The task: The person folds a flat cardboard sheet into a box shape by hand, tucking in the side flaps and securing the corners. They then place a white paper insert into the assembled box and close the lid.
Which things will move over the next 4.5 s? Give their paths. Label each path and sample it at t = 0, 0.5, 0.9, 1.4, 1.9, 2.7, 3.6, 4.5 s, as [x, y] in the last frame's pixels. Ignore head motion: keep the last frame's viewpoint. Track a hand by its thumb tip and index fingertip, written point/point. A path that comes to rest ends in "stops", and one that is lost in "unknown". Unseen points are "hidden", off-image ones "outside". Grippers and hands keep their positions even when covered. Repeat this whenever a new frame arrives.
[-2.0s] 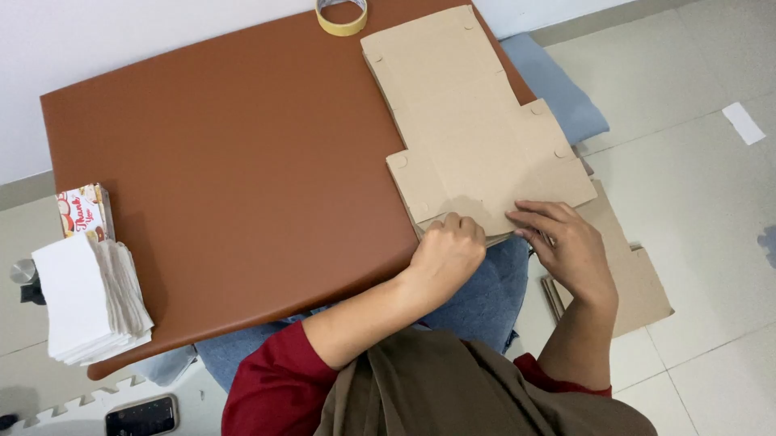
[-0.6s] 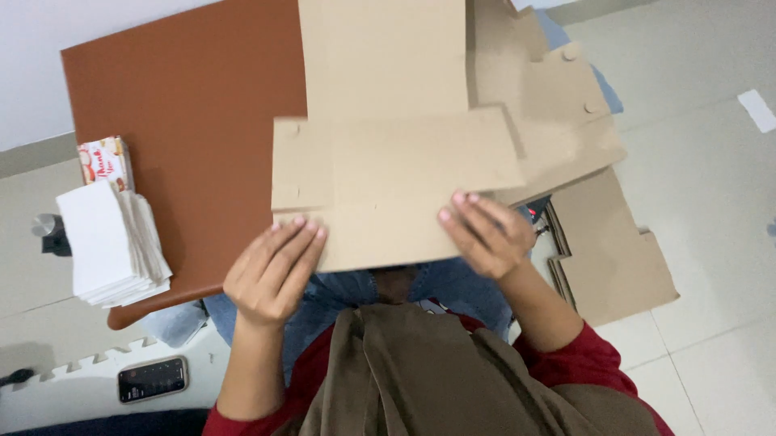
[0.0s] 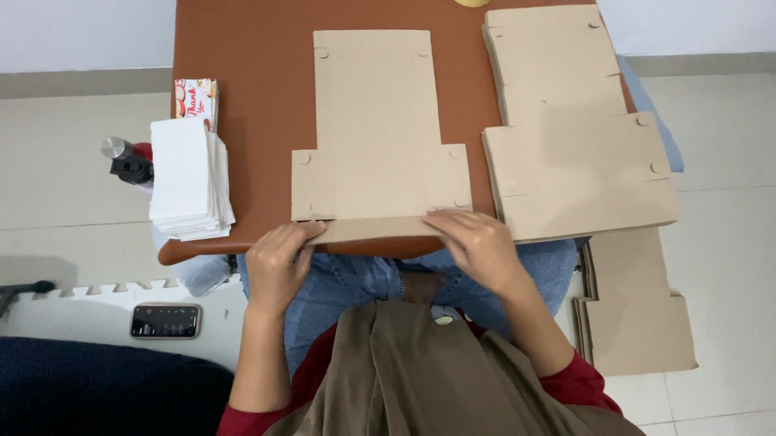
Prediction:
brown cardboard box blank: [378, 139] [369, 126] [371, 125] [371, 125] [371, 163] [375, 151] [363, 144] [361, 157]
left hand: [316, 235]/[325, 229] [317, 197]/[315, 163] [308, 194]/[322, 162] [355, 237]/[337, 169] [298, 262]/[334, 216] [306, 171]/[294, 161] [324, 184]/[327, 163] [377, 183]/[346, 136]
right hand: [442, 231]/[423, 220] [431, 192]/[424, 171] [301, 246]/[311, 190] [393, 234]/[416, 171] [448, 234]/[427, 203] [444, 157]/[463, 124] [357, 190]/[362, 148] [356, 244]/[365, 208]

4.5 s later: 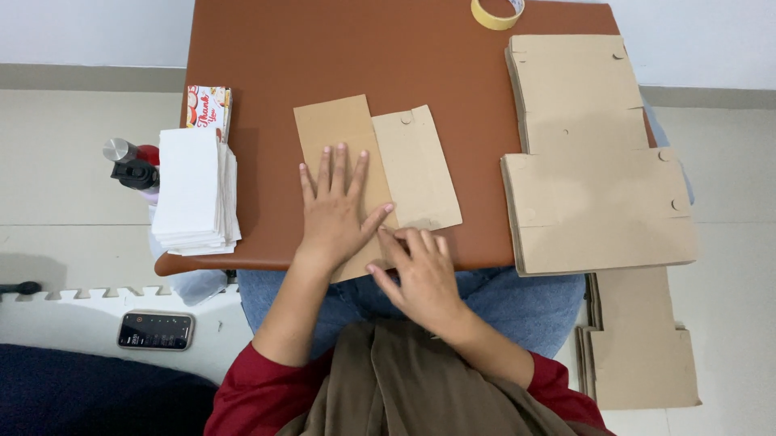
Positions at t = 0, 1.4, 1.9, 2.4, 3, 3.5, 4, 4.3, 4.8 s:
brown cardboard box blank: [378, 179] [382, 182] [381, 175] [411, 173] [430, 174] [395, 181] [365, 184] [360, 176] [358, 191]
left hand: [393, 207]/[363, 155] [389, 205]/[373, 159] [407, 235]/[396, 174] [436, 234]/[431, 177] [472, 227]/[452, 180] [341, 214]/[336, 181] [329, 201]/[315, 158] [316, 205]/[325, 157] [322, 202]/[342, 170]
right hand: [368, 270]/[380, 232] [404, 208]/[420, 161] [423, 217]/[438, 203] [473, 198]/[477, 193] [494, 189]/[498, 184] [507, 181]/[513, 181] [420, 194]/[417, 160] [342, 242]/[344, 195] [353, 177]/[372, 132]

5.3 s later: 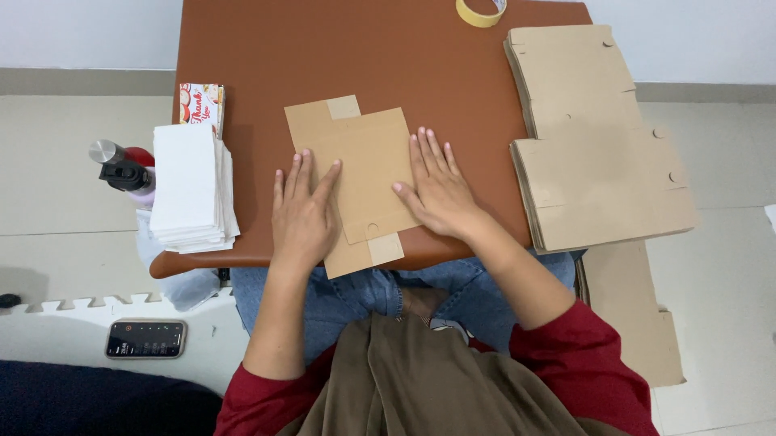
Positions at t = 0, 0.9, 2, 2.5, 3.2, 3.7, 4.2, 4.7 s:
brown cardboard box blank: [358, 182] [368, 153] [396, 116] [399, 126] [398, 124] [397, 124] stops
left hand: [319, 196]/[339, 166] [328, 205]/[313, 160] [383, 188]/[386, 167] [393, 236]/[391, 220] [425, 226]/[424, 179] [426, 226]/[427, 194] [425, 206]/[420, 200] [428, 206]/[423, 189]
right hand: [395, 187]/[412, 141] [443, 138]/[453, 155] [445, 179]/[444, 177] [479, 213]/[476, 200] [425, 250]/[436, 211] [440, 212]/[431, 189] [440, 204]/[462, 180] [438, 204]/[441, 196]

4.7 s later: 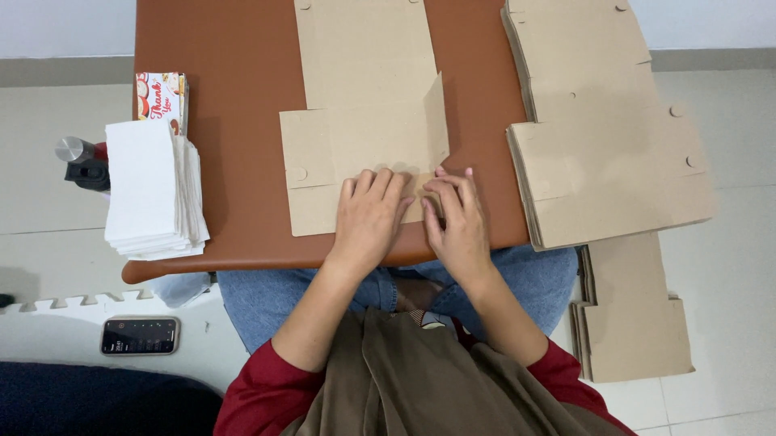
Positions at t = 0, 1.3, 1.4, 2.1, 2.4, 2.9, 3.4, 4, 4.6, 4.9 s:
left hand: [413, 201]/[407, 183] [416, 198]/[410, 165] stops
right hand: [423, 200]/[426, 191] [428, 126]/[413, 107] [424, 122]/[417, 96] [417, 114]/[434, 77] [419, 116]/[416, 67] [413, 84]/[408, 80] [412, 72]/[435, 45] [391, 62]/[404, 31] [374, 17]/outside [376, 69]/[399, 33]

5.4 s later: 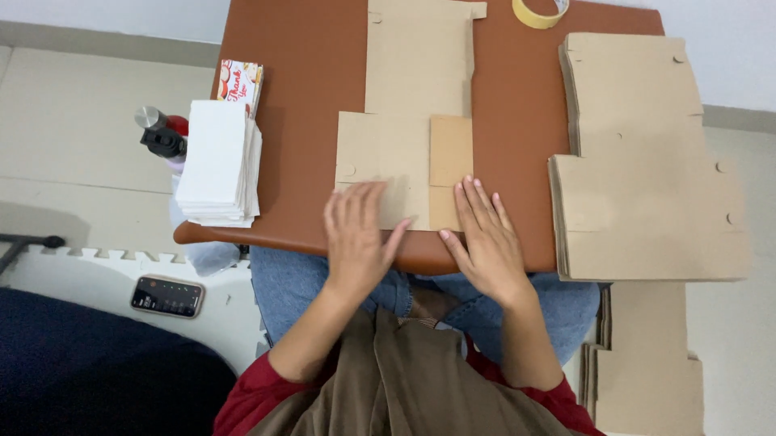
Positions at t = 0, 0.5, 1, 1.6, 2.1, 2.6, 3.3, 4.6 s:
brown cardboard box blank: [415, 117] [419, 115] [421, 116] [422, 117] [429, 116] stops
left hand: [408, 224]/[385, 185] [391, 241]/[345, 202] [427, 265]/[398, 214] [400, 211]/[378, 198] [401, 211]/[390, 173] [405, 190]/[397, 153] [401, 150]/[385, 127] [412, 115]/[399, 91]

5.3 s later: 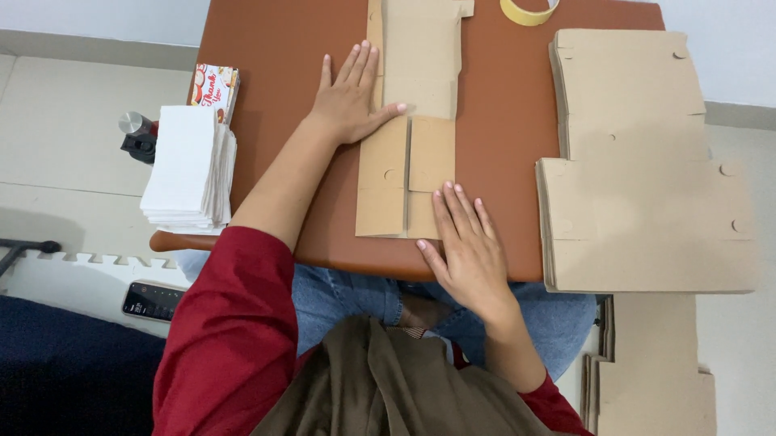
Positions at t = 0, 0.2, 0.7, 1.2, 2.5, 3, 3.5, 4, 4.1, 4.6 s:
brown cardboard box blank: [410, 117] [412, 116] [415, 117] [418, 105] [390, 134] [380, 131] [373, 104] [363, 97] [363, 95] [367, 102]
left hand: [406, 104]/[374, 48] [411, 80]/[374, 31] [389, 22]/outside [356, 33]/[336, 6] [319, 187]/[288, 149] [448, 157]/[458, 134] [458, 145]/[454, 150] [461, 138]/[453, 151] [463, 140]/[453, 154] [467, 153]/[455, 164]
right hand: [420, 240]/[435, 191] [420, 240]/[435, 190] [422, 237]/[431, 198] [488, 220]/[489, 195] [518, 184]/[577, 135] [530, 164]/[537, 154] [492, 138]/[491, 132] [469, 133]/[468, 136] [471, 131]/[469, 135] [474, 137]/[478, 141]

